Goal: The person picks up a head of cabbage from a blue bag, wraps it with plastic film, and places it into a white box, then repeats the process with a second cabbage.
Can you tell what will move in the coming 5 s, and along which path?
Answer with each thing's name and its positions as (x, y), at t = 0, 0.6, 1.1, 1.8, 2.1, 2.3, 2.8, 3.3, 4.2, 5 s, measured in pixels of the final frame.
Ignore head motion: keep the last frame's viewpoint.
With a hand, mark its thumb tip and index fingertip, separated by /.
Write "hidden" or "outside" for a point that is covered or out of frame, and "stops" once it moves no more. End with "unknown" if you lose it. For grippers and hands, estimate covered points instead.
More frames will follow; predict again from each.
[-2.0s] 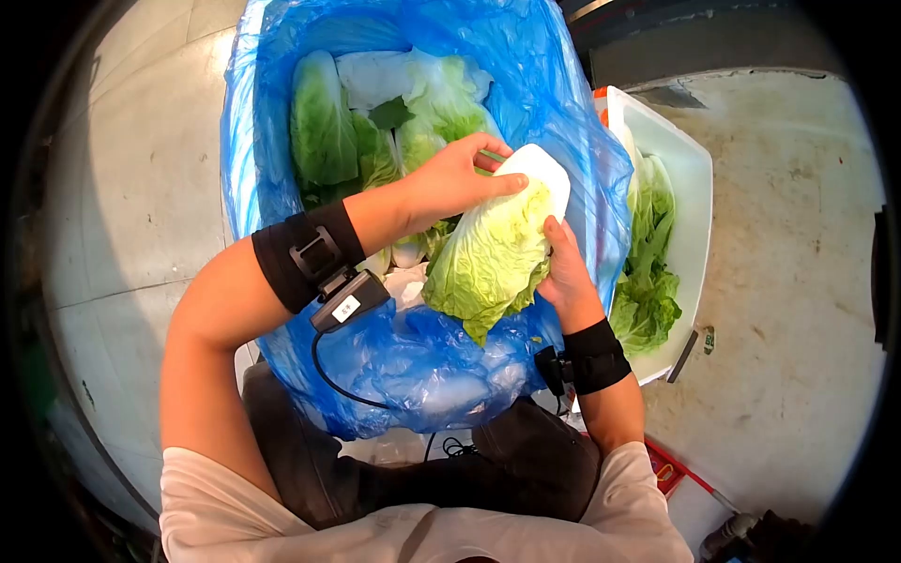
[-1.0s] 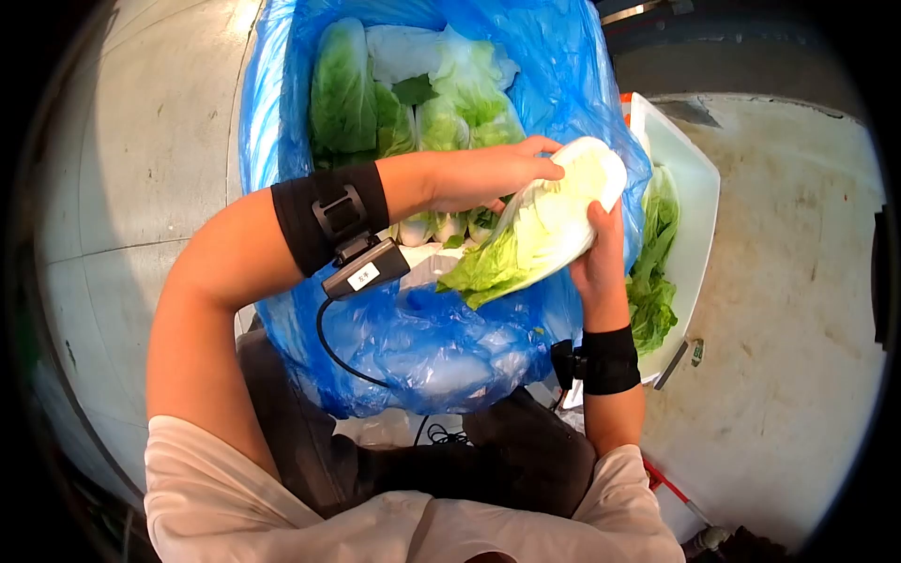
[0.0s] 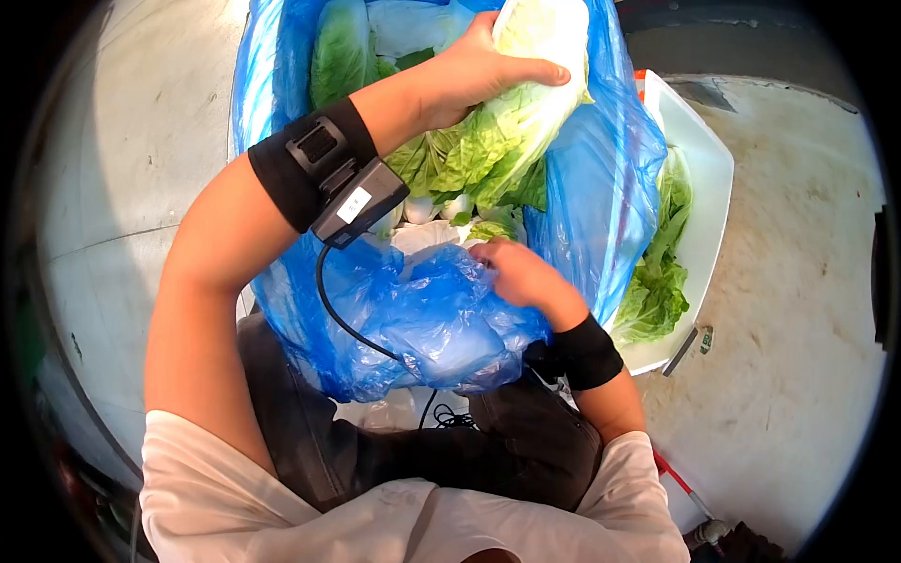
pale green napa cabbage: (524, 99) (522, 89) (528, 106) (602, 275) (585, 273) (584, 269) (576, 272) (575, 266) (570, 258) (583, 256)
roll of clear plastic film: hidden hidden (550, 201) (649, 180) (630, 178) (630, 175) (618, 180) (619, 176) (615, 171) (620, 163)
left hand: (571, 72)/(536, 25) (569, 53)/(560, 22) outside/(562, 38) (539, 333)/(636, 218) (517, 322)/(625, 215) (519, 309)/(624, 211) (512, 307)/(626, 215) (507, 295)/(626, 211) (506, 286)/(617, 206) (523, 291)/(629, 203)
right hand: (484, 274)/(473, 256) (487, 271)/(465, 229) (543, 218)/(554, 167) (632, 218)/(667, 180) (637, 214)/(647, 188) (653, 202)/(662, 189) (641, 202)/(654, 194) (643, 207)/(658, 192) (640, 205)/(654, 192) (636, 200)/(653, 187)

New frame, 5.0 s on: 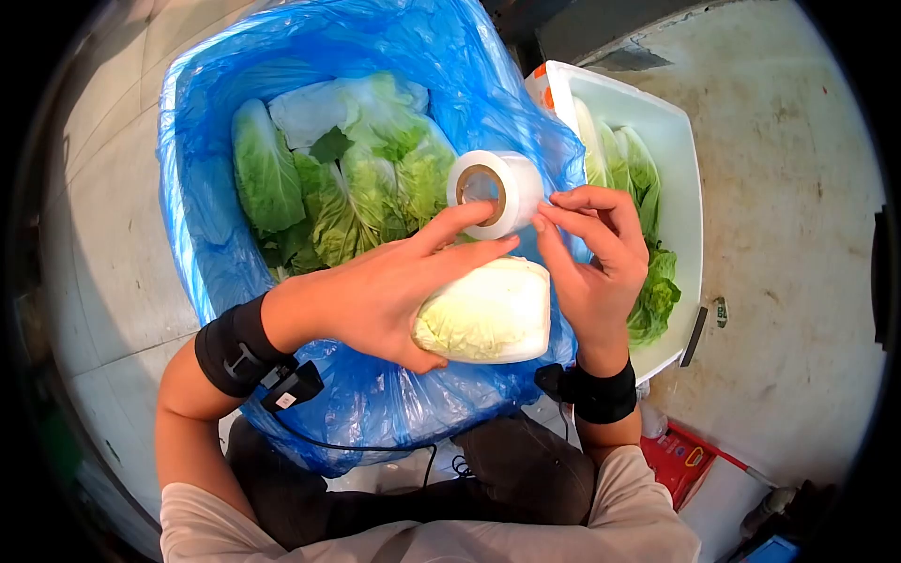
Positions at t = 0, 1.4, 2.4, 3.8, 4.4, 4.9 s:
pale green napa cabbage: (481, 311) (483, 322) (482, 330) (476, 327) (477, 323) (476, 312)
roll of clear plastic film: (496, 194) (498, 221) (503, 219) (492, 223) (491, 221) (491, 212)
left hand: (434, 360)/(517, 237) (436, 355)/(513, 264) (431, 387)/(515, 260) (427, 370)/(512, 259) (426, 364)/(509, 257) (427, 362)/(504, 247)
right hand: (535, 226)/(546, 205) (538, 244)/(540, 233) (520, 253)/(524, 229) (526, 251)/(532, 220) (528, 239)/(527, 221) (524, 249)/(525, 220)

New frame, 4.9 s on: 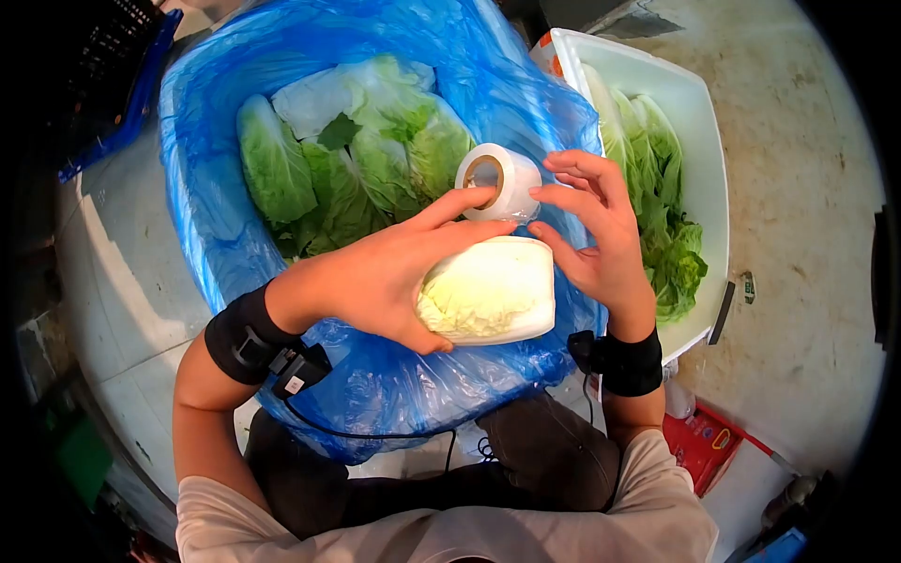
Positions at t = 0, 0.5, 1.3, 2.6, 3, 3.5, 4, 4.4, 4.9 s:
pale green napa cabbage: (487, 291) (491, 288) (437, 250) (432, 252) (437, 246) (433, 246) (439, 244) (435, 239) (435, 215)
roll of clear plastic film: (498, 184) (490, 189) (595, 164) hidden (521, 213) (527, 217) (526, 223) (522, 219) (518, 182)
left hand: (439, 345)/(514, 221) (455, 347)/(518, 222) (458, 240)/(475, 169) (475, 229)/(450, 159) (481, 229)/(453, 154) (476, 224)/(460, 145) (470, 199)/(453, 140) (464, 195)/(439, 137) (441, 158)/(425, 132)
right hand: (537, 223)/(535, 191) (527, 202)/(529, 191) (615, 163)/(612, 155) (430, 191)/(460, 156) (439, 189)/(489, 155) (427, 184)/(503, 155) (429, 184)/(501, 161) (424, 176)/(499, 162) (488, 163)/(506, 135)

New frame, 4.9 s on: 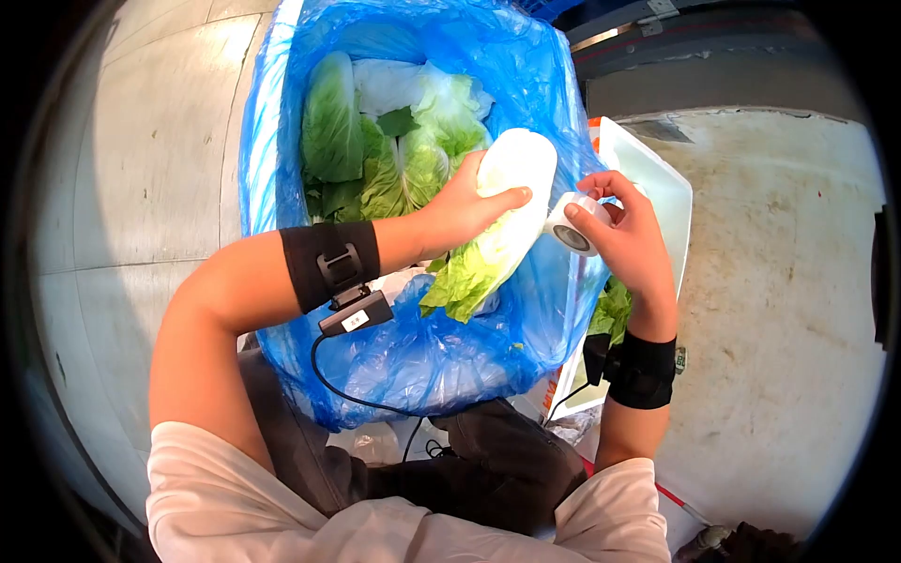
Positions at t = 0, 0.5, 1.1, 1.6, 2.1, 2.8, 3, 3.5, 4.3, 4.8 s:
pale green napa cabbage: (496, 225) (500, 230) (506, 228) (507, 231) (532, 262) (511, 283) (512, 278) (511, 271) (510, 262) (523, 257)
roll of clear plastic film: (579, 224) (593, 236) (630, 261) (630, 271) hidden hidden hidden hidden (570, 290) (583, 286)
left hand: (527, 187)/(506, 160) (527, 187)/(518, 162) (529, 168)/(543, 162) (494, 147)/(540, 173) (508, 189)/(556, 220) (552, 223)/(547, 208) (545, 212)/(544, 207) (527, 178)/(518, 175) (523, 195)/(517, 193) (534, 188)/(542, 209)
right hand: (568, 205)/(579, 191) (573, 226)/(587, 208) (620, 242)/(636, 217) (623, 255)/(636, 234) (561, 240)/(572, 218) (554, 259)/(560, 224) (554, 258)/(552, 234) (555, 251)/(544, 234) (569, 250)/(558, 231) (577, 248)/(575, 236)

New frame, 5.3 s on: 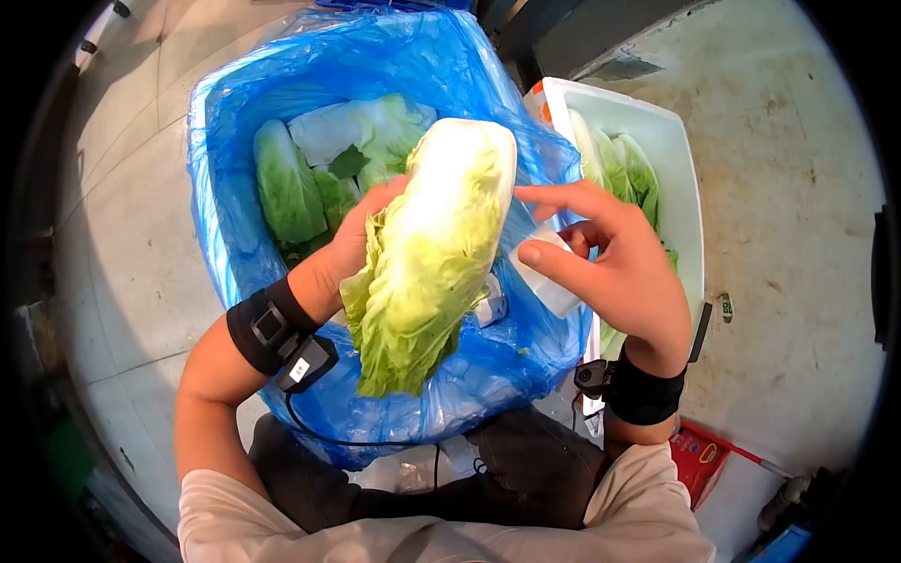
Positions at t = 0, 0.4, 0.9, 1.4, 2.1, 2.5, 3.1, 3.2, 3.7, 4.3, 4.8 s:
pale green napa cabbage: (431, 251) (424, 267) (419, 259) (419, 258) (451, 290) (459, 279) (442, 264) (437, 274) (424, 278) (460, 288) (495, 298)
roll of clear plastic film: (549, 273) (546, 271) (517, 237) (509, 241) (527, 266) (537, 280) (543, 274) (550, 270) (544, 261) hidden hidden
left hand: (395, 162)/(467, 185) (395, 167)/(466, 183) (386, 153)/(458, 171) (387, 155)/(461, 167) (430, 232)/(471, 247) (444, 195)/(469, 196) (422, 206)/(464, 199) (398, 205)/(453, 208) (367, 193)/(442, 209) (431, 174)/(469, 196) (430, 207)/(461, 205)
right hand: (526, 254)/(526, 196) (551, 267)/(541, 212) (523, 206)/(521, 201) (509, 208)/(500, 203) (503, 274)/(496, 229) (512, 248)/(504, 202) (525, 270)/(522, 215) (531, 272)/(530, 215) (522, 274)/(527, 241) (518, 252)/(501, 241) (546, 254)/(529, 245)

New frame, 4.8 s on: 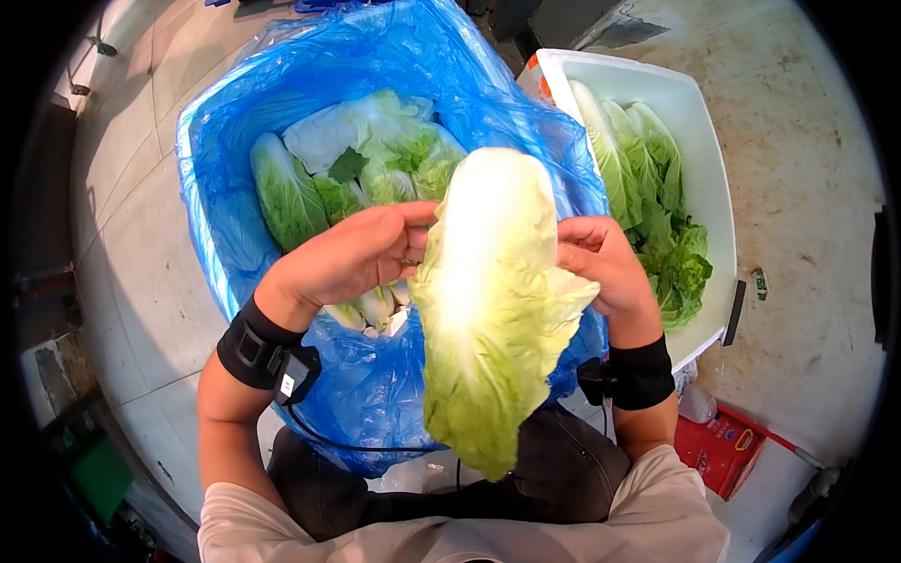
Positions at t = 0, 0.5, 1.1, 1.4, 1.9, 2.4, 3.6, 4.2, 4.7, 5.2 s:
pale green napa cabbage: (493, 303) (423, 291) (437, 296) (455, 285) (446, 285) (425, 288) (465, 265) (410, 271) (416, 270) (440, 265)
roll of clear plastic film: hidden (547, 281) (542, 271) (550, 266) (536, 279) (537, 287) (545, 282) (544, 271) (516, 285) (525, 280)
left hand: (403, 211)/(452, 201) (414, 218)/(466, 218) (412, 218)/(472, 230) (433, 199)/(470, 206) (427, 243)/(467, 224) (351, 233)/(444, 201) (397, 153)/(447, 177) (363, 159)/(452, 176) (351, 184)/(447, 183) (404, 165)/(453, 191)
right hand: (548, 248)/(530, 239) (524, 271)/(516, 227) (498, 270)/(493, 239) (515, 238)/(507, 223) (498, 279)/(511, 242) (506, 296)/(500, 246) (517, 223)/(498, 223) (520, 244)/(514, 214) (474, 276)/(478, 224) (498, 265)/(484, 216)

